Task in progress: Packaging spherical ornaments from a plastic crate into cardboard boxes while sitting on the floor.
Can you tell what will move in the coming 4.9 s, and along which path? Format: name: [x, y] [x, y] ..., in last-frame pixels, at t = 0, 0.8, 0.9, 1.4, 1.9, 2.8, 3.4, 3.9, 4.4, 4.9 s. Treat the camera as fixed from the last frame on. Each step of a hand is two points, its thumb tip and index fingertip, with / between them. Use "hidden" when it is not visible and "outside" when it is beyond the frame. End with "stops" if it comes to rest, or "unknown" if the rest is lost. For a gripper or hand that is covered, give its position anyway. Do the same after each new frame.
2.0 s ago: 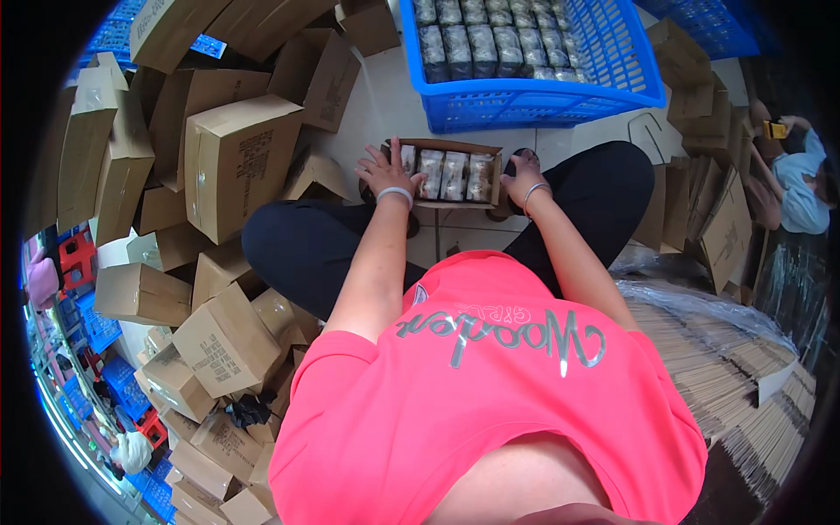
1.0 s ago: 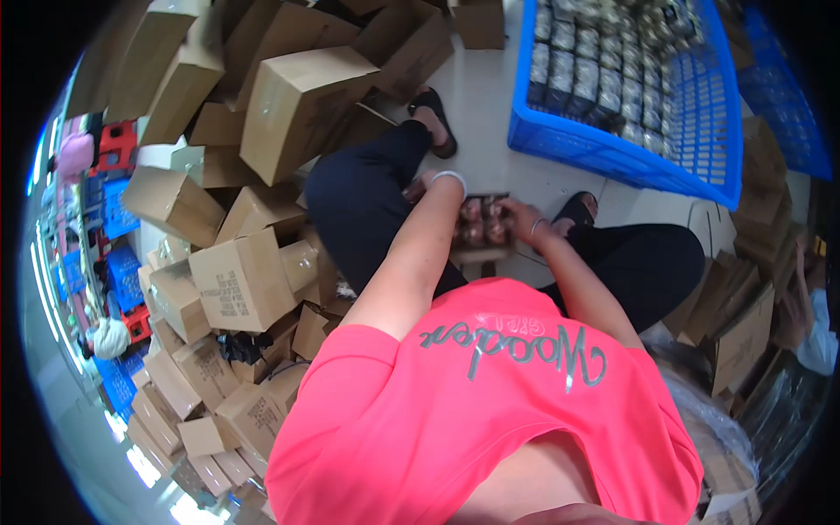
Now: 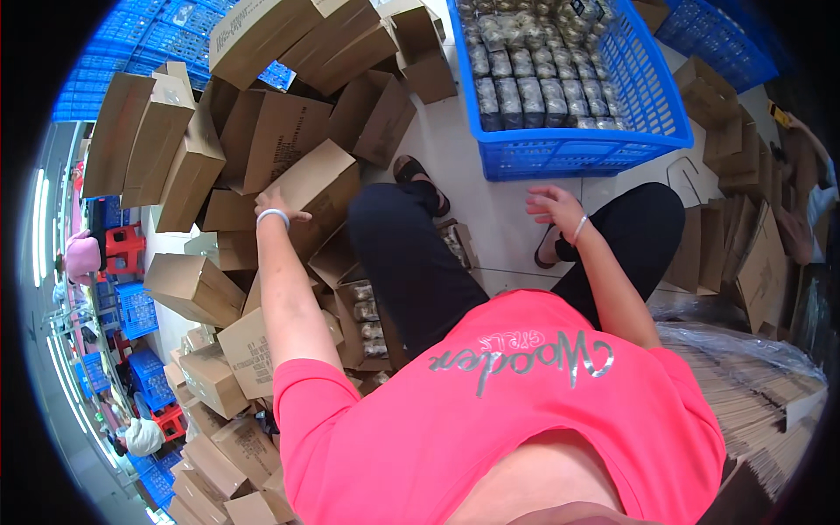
open cardboard box: [310, 194] [314, 220] [311, 195] [452, 213] [530, 201] [535, 207] stops
bunch of ornament packs: hidden hidden hidden hidden hidden [532, 98] [519, 107] [521, 108] [548, 30] [501, 144]
left hand: [302, 227]/[273, 200] [302, 176]/[298, 180] [278, 175]/[279, 178] [315, 263]/[319, 219] [473, 211]/[474, 195] [496, 96]/[484, 99] [498, 102]/[469, 90] [500, 104]/[467, 107] [518, 22]/[462, 4] [462, 178]/[426, 130]
right hand: [531, 196]/[526, 190] [531, 210]/[530, 208] [531, 204]/[529, 200] [662, 148]/[623, 131] [579, 178]/[573, 157] [560, 82]/[559, 81] [538, 108]/[550, 111] [532, 95]/[549, 106] [595, 36]/[609, 37] [575, 153]/[600, 120]

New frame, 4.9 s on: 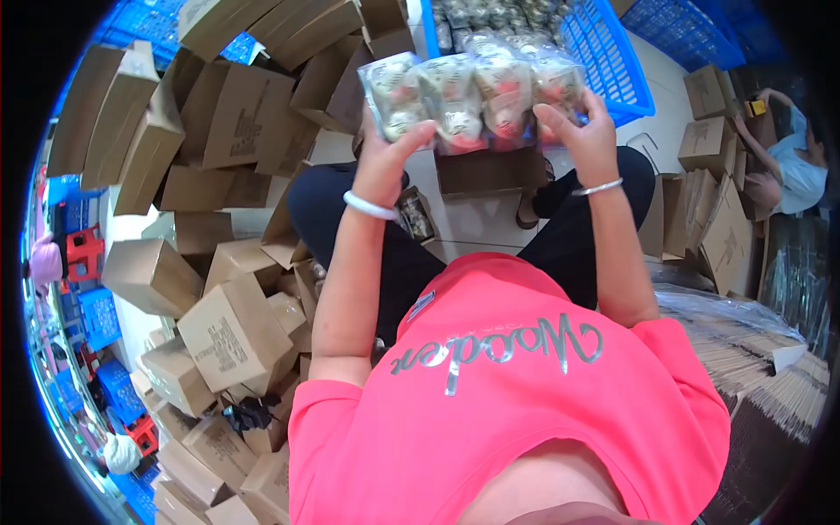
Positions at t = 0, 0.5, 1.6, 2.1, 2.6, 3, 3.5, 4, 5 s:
open cardboard box: [491, 173] [491, 173] [491, 173] [485, 164] [434, 184] [399, 157] [306, 192] [302, 190] [294, 187]
bunch of ornament packs: [472, 98] [501, 195] [491, 171] [476, 154] [428, 182] [397, 155] [304, 174] [305, 168] [308, 154]
open cardboard box: [283, 223] [283, 223] [283, 223] [283, 223] [265, 265] [219, 136] [258, 72] [411, 149] [488, 154]
left hand: [435, 125]/[400, 85] [477, 240]/[418, 179] [453, 206]/[436, 182] [441, 174]/[433, 161] [278, 254]/[275, 256] [229, 169]/[225, 173] [246, 141]/[243, 124] [413, 231]/[417, 224] [551, 183]/[546, 181]
right hand: [544, 109]/[568, 82] [554, 204]/[577, 155] [532, 164]/[544, 155] [529, 172]/[535, 160] [467, 200]/[464, 194] [450, 201]/[452, 189] [325, 178]/[313, 158] [508, 144]/[497, 139] [559, 151]/[550, 130]

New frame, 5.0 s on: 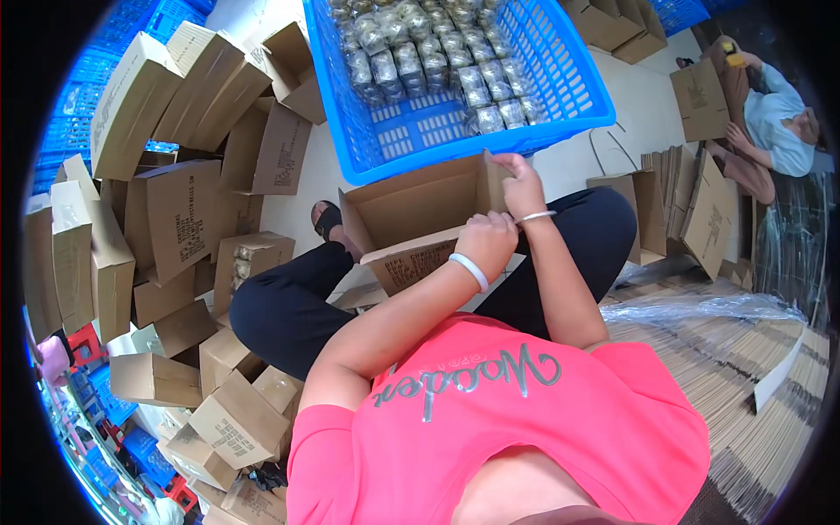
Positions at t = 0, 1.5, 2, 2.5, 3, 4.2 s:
bunch of ornament packs: [507, 115] [507, 115] [494, 129] [496, 132] [480, 57] [417, 265]
left hand: [501, 229]/[495, 228] [465, 100]/[443, 64] [469, 150]/[448, 135] [475, 127]/[447, 143] [462, 65]/[428, 57] [406, 281]/[359, 255]
right hand: [508, 183]/[494, 161] [527, 108]/[535, 110] [521, 118]/[533, 121] [507, 107]/[532, 122] [538, 32]/[556, 54] [471, 240]/[473, 206]

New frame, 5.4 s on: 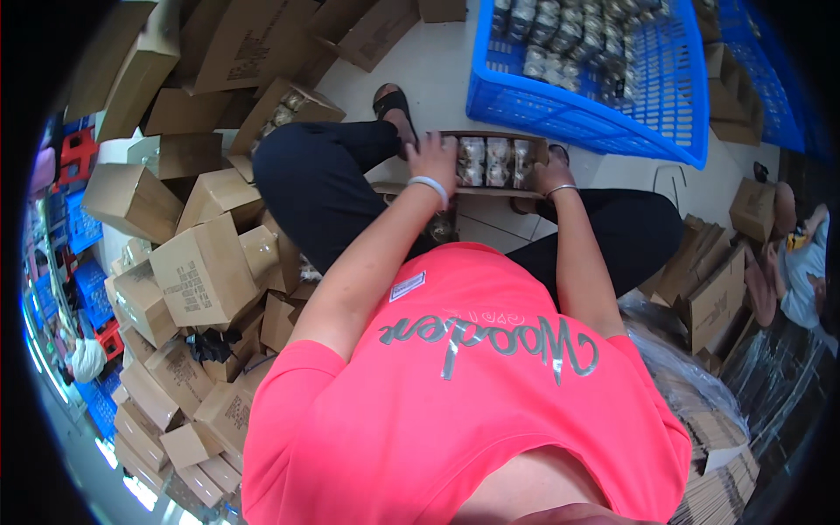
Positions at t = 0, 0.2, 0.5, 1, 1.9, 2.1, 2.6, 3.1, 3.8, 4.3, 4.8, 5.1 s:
open cardboard box: [488, 164] [475, 162] [477, 144] [443, 208] hidden hidden hidden hidden hidden hidden hidden hidden
bunch of ornament packs: [488, 163] [470, 161] [477, 147] hidden hidden hidden hidden hidden hidden hidden hidden hidden
bunch of ornament packs: hidden hidden [558, 68] [558, 68] [562, 78] [560, 84] [560, 84] [534, 74] [535, 88] [533, 83] [533, 83] [562, 86]
left hand: [455, 178]/[452, 139] [470, 188]/[469, 155] [460, 153]/[454, 126] [436, 15]/outside outside outside [541, 3]/outside [533, 88]/[526, 67] [543, 78]/[518, 73] [565, 66]/[550, 55] [648, 2]/outside outside
right hand: [537, 165]/[545, 154] [500, 170]/[507, 156] [508, 147]/[524, 122] [409, 174]/[402, 159] [535, 92]/[523, 59] [528, 85]/[518, 69] [534, 98]/[523, 68] [572, 103]/[573, 90] [557, 84]/[555, 89] [613, 67]/[613, 67] [606, 94]/[610, 82] [553, 96]/[561, 86]

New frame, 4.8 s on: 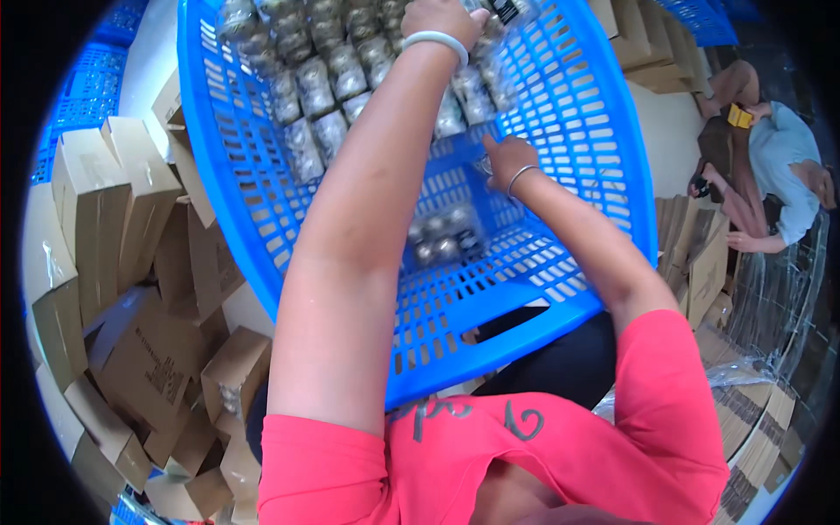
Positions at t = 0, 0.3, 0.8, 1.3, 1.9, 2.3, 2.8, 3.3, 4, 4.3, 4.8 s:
bunch of ornament packs: [444, 236] [436, 230] [411, 244] [414, 235] [401, 233] [414, 240] [425, 254] [443, 239] [431, 247] stops
left hand: [485, 9]/outside [391, 23]/outside [394, 226]/[398, 159] [408, 236]/[392, 227] [448, 235]/[451, 193] [394, 202]/[370, 190] [420, 222]/[403, 225] [416, 221]/[389, 219] [524, 211]/[515, 185] [496, 208]/[505, 184] [523, 205]/[513, 184]
right hand: [491, 174]/[489, 148] [434, 223]/[436, 197] [448, 215]/[443, 187] [494, 137]/[487, 139] [491, 175]/[486, 152] [430, 223]/[429, 200] [436, 218]/[431, 210] [662, 264]/[671, 254] [596, 287]/[599, 285] [573, 276]/[577, 273] [595, 279]/[601, 276]

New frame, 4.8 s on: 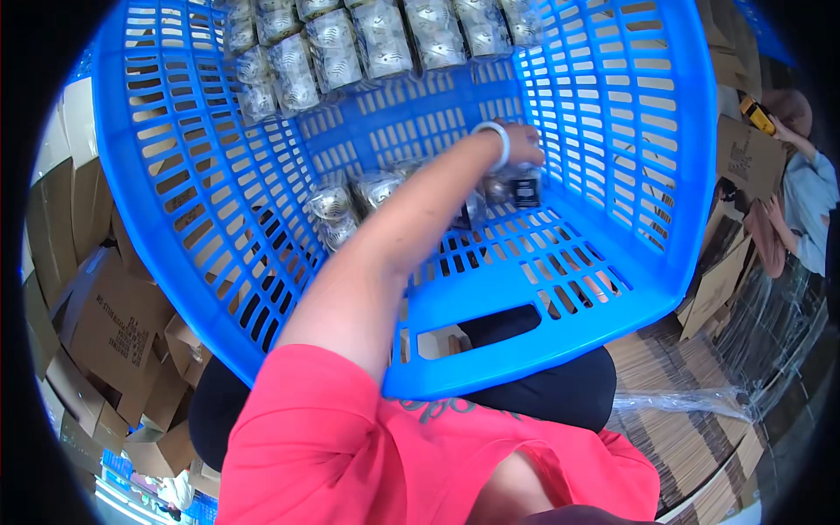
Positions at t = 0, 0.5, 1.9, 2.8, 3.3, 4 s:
open cardboard box: hidden [619, 286] [363, 455] stops
bunch of ornament packs: [413, 199] [383, 200] [346, 415] [437, 197] [447, 197] [402, 213]
left hand: [538, 165]/[531, 136] [448, 216]/[463, 188] [350, 211]/[329, 163] [392, 212]/[354, 193] [414, 187]/[368, 161] [364, 155]/[349, 166]
right hand: [603, 262]/[609, 259] [629, 279]/[635, 275] [418, 441]/[390, 402] [493, 155]/[501, 126] [481, 136]/[501, 130] [441, 152]/[451, 180]

